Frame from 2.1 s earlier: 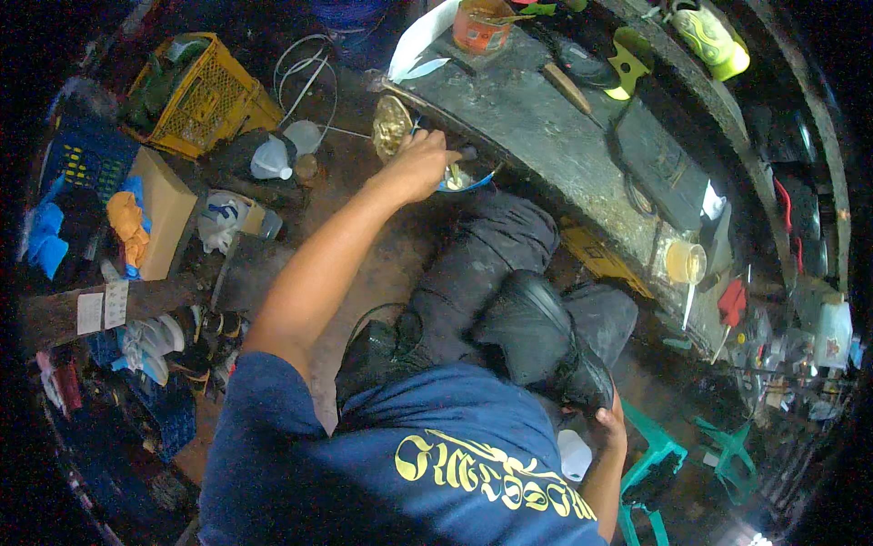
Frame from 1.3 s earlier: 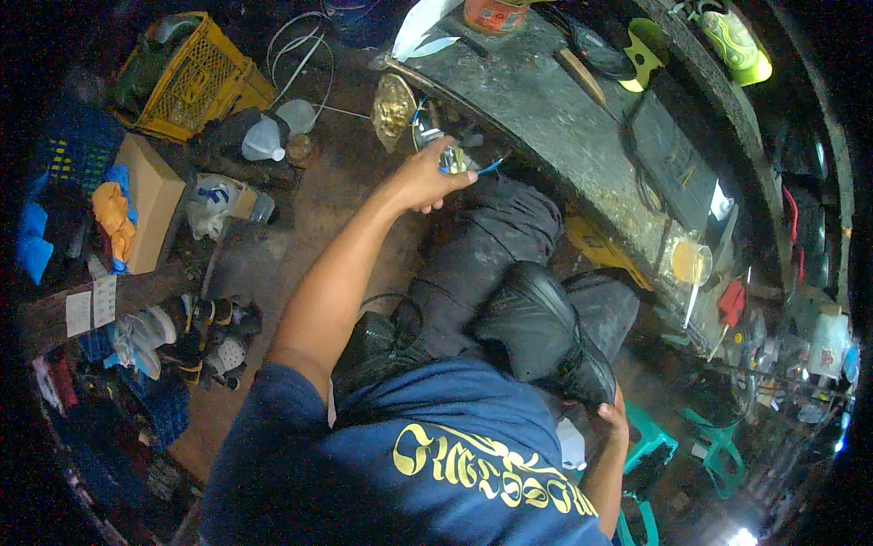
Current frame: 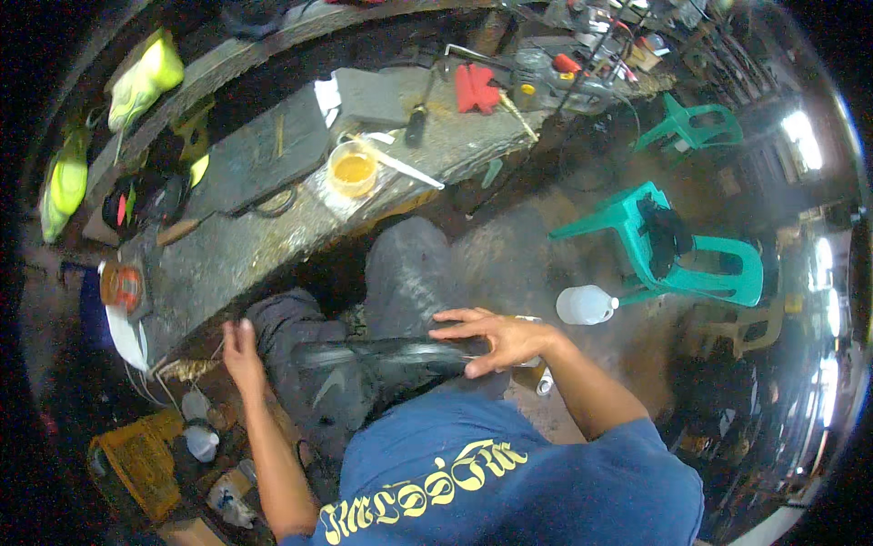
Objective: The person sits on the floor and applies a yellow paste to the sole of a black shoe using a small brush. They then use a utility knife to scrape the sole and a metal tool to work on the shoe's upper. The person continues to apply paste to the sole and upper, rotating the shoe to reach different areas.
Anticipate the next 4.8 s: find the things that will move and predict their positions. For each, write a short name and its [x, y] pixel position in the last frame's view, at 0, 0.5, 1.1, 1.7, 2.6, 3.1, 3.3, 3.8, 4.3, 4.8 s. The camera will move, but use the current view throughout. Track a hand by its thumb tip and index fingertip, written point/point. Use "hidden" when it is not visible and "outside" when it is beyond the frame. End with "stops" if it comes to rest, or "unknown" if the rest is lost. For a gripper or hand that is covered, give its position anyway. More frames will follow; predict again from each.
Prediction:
pale green plastic basket: [480, 177] [477, 176] [499, 197] stops
left hand: [240, 327]/[235, 324] [307, 326]/[310, 313] [299, 335]/[307, 336] [290, 318]/[306, 318] [294, 311]/[311, 310] [300, 321]/[317, 312] [291, 321]/[313, 309] [296, 315]/[320, 303] [294, 316]/[318, 304] [317, 305]/[334, 289]
right hand: [470, 372]/[436, 324] [475, 181]/[481, 176] [520, 239]/[527, 232] [473, 185]/[496, 181] [487, 171]/[485, 168] [478, 167]/[487, 164] [475, 167]/[489, 159] [494, 173]/[504, 163] [493, 171]/[503, 169] [548, 210]/[546, 206]

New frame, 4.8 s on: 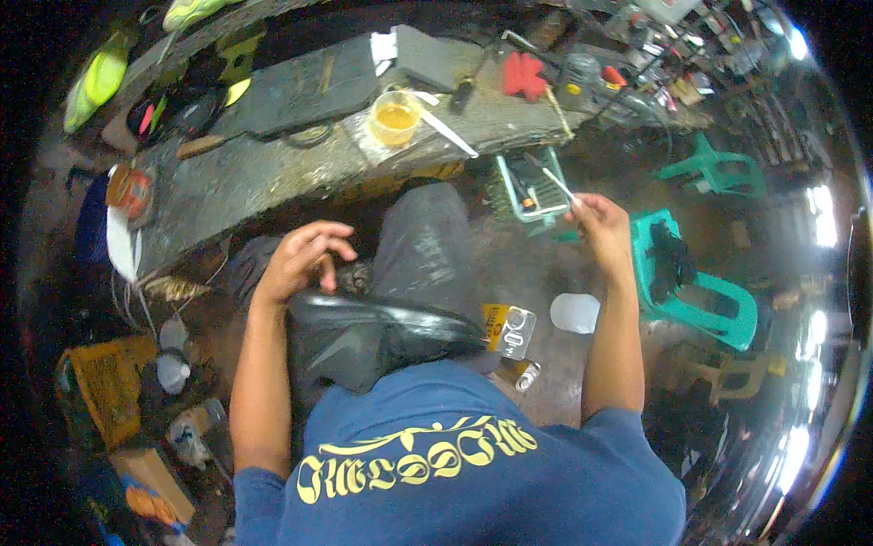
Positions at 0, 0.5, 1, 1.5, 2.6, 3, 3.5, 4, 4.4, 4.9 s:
black sneaker: [375, 336] [375, 336] [375, 336] [371, 322] [209, 216] [202, 211] stops
silver craft knife: [554, 182] [410, 235] [538, 220] [444, 283] [397, 236] [351, 270] [350, 304] [347, 301] stops
left hand: [329, 241]/[348, 231] [352, 242]/[357, 262] [303, 232]/[319, 254] [248, 158]/[237, 147] [209, 260]/[238, 213] [223, 254]/[234, 213] [232, 233]/[214, 211] [232, 232]/[220, 212] [232, 231]/[223, 212] [231, 226]/[213, 210]
right hand: [570, 203]/[568, 201] [416, 245]/[407, 222] [530, 226]/[501, 213] [428, 332]/[422, 289] [487, 228]/[382, 186] [338, 276]/[314, 217] [329, 293]/[329, 277] [322, 292]/[324, 275] [321, 287]/[320, 272] [316, 288]/[321, 281]

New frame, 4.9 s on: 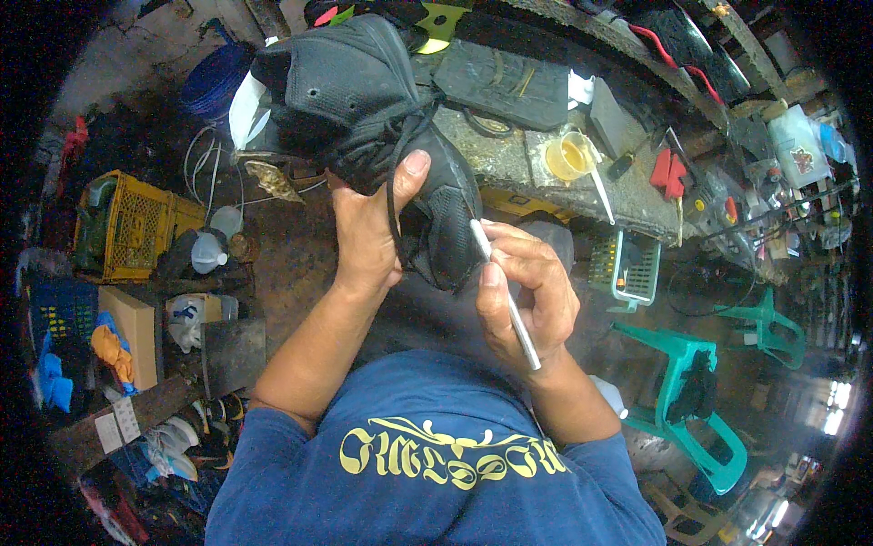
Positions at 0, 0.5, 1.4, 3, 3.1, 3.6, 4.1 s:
black sneaker: [378, 127] [377, 130] [379, 130] [349, 121] [348, 120] [361, 128] [361, 120]
silver craft knife: [503, 288] [504, 296] [501, 313] [519, 237] [525, 237] [498, 256] [522, 229]
left hand: [421, 161]/[390, 134] [417, 155]/[386, 131] [398, 145]/[394, 131] [426, 188]/[354, 146] [427, 188]/[355, 144] [414, 168]/[362, 138] [428, 182]/[361, 137]
right hand: [482, 263]/[496, 259] [479, 266]/[494, 263] [480, 283]/[490, 284] [490, 222]/[500, 211] [494, 219]/[505, 207] [472, 236]/[472, 220] [490, 217]/[499, 207]

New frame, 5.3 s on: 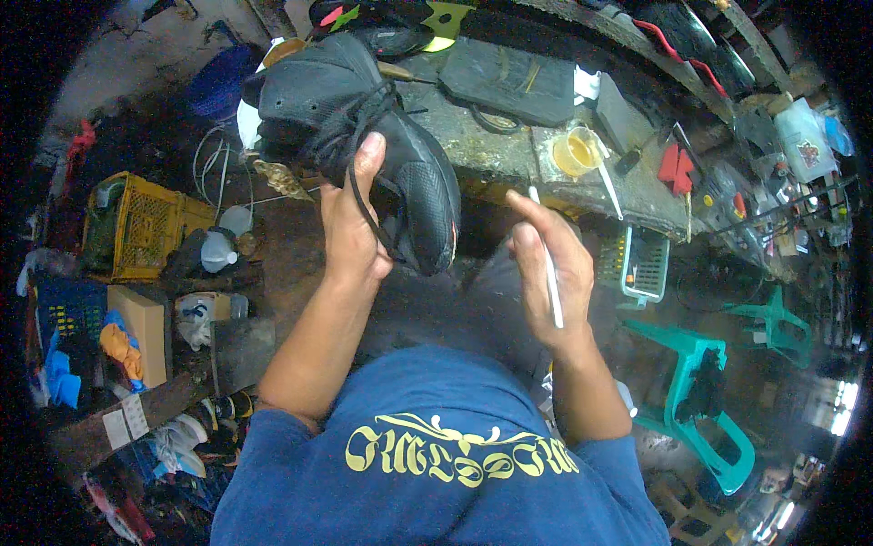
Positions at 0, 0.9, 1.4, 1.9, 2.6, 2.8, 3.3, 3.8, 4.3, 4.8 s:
black sneaker: [368, 136] [360, 125] [362, 122] [365, 122] [369, 125] [371, 123] [371, 120] [376, 121] [376, 119] [369, 117]
silver craft knife: [546, 255] [520, 302] [507, 303] [508, 305] [498, 309] [507, 311] [505, 312] [502, 320] [533, 325] [518, 326]
left hand: [367, 137]/[387, 132] [369, 141]/[367, 126] [383, 141]/[366, 123] [376, 139]/[378, 126] [372, 138]/[379, 130] [377, 136]/[384, 130] [382, 135]/[385, 127] [383, 135]/[388, 128] [389, 135]/[392, 125] [391, 140]/[376, 122]
right hand: [528, 230]/[511, 216] [494, 284]/[509, 267] [484, 278]/[498, 266] [487, 278]/[496, 269] [468, 286]/[484, 273] [482, 283]/[493, 278] [484, 287]/[498, 283] [479, 298]/[493, 293] [503, 296]/[516, 294] [485, 298]/[503, 289]

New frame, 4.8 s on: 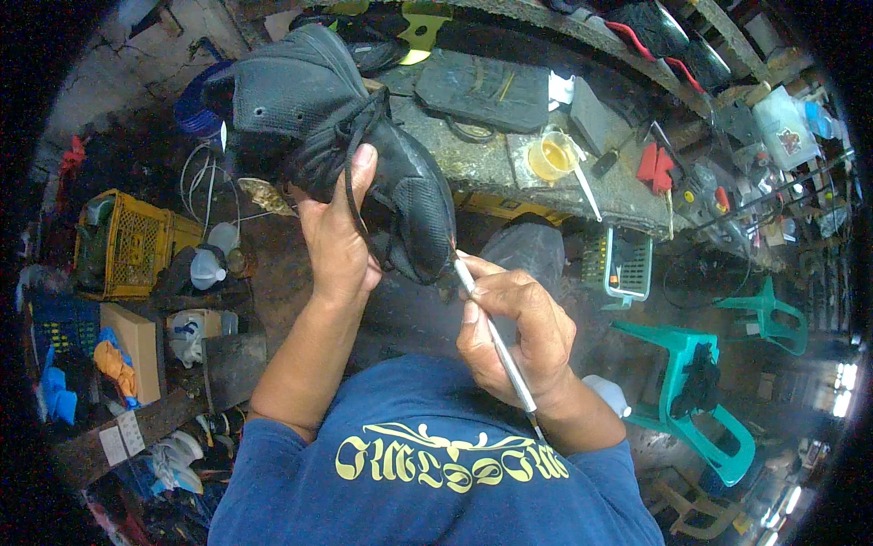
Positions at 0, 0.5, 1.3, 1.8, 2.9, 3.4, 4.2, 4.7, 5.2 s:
black sneaker: [344, 134] [335, 135] [335, 138] [333, 135] [333, 138] [331, 135] [337, 145] [334, 140] [315, 139]
silver craft knife: [492, 330] [467, 324] [488, 327] [480, 318] [467, 318] [552, 277] [512, 257] [530, 261] [544, 291]
left hand: [365, 155]/[351, 138] [355, 151]/[329, 135] [350, 147]/[333, 134] [350, 148]/[323, 137] [345, 145]/[328, 135] [348, 149]/[325, 138] [370, 167]/[329, 145] [370, 171]/[331, 151] [345, 155]/[309, 138]
right hand: [459, 305]/[476, 295] [443, 306]/[455, 300] [467, 308]/[483, 295] [459, 297]/[475, 286] [444, 298]/[459, 292] [499, 271]/[506, 238] [480, 243]/[476, 246] [497, 240]/[491, 241] [511, 279]/[507, 230]

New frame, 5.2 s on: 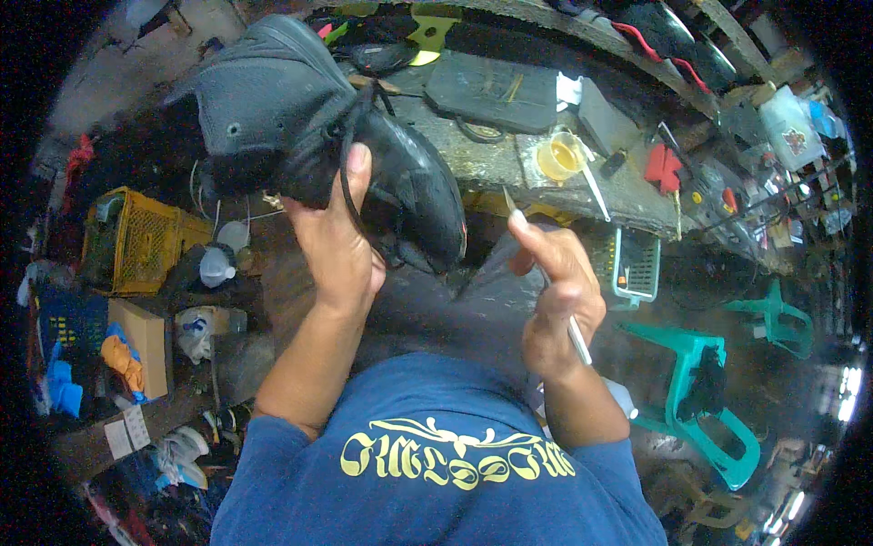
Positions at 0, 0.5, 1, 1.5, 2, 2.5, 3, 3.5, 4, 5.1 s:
black sneaker: [327, 136] [333, 137] [335, 135] [333, 132] [328, 134] [338, 137] [336, 136] [352, 136] [341, 128] [342, 129]
silver craft knife: [552, 287] [493, 296] [493, 298] [493, 299] [485, 302] [494, 310] [504, 258] [512, 260] [507, 299] [491, 303]
left hand: [358, 153]/[321, 136] [355, 142]/[324, 129] [358, 145]/[325, 129] [358, 145]/[324, 130] [349, 146]/[320, 133] [351, 148]/[327, 135] [352, 150]/[329, 136] [366, 148]/[345, 132] [355, 138]/[327, 127] [359, 141]/[330, 129]
right hand: [521, 275]/[517, 226] [465, 281]/[485, 262] [465, 281]/[483, 266] [470, 281]/[486, 267] [459, 282]/[477, 276] [468, 293]/[483, 285] [453, 244]/[468, 221] [480, 249]/[482, 251] [487, 290]/[504, 252] [461, 290]/[487, 273]

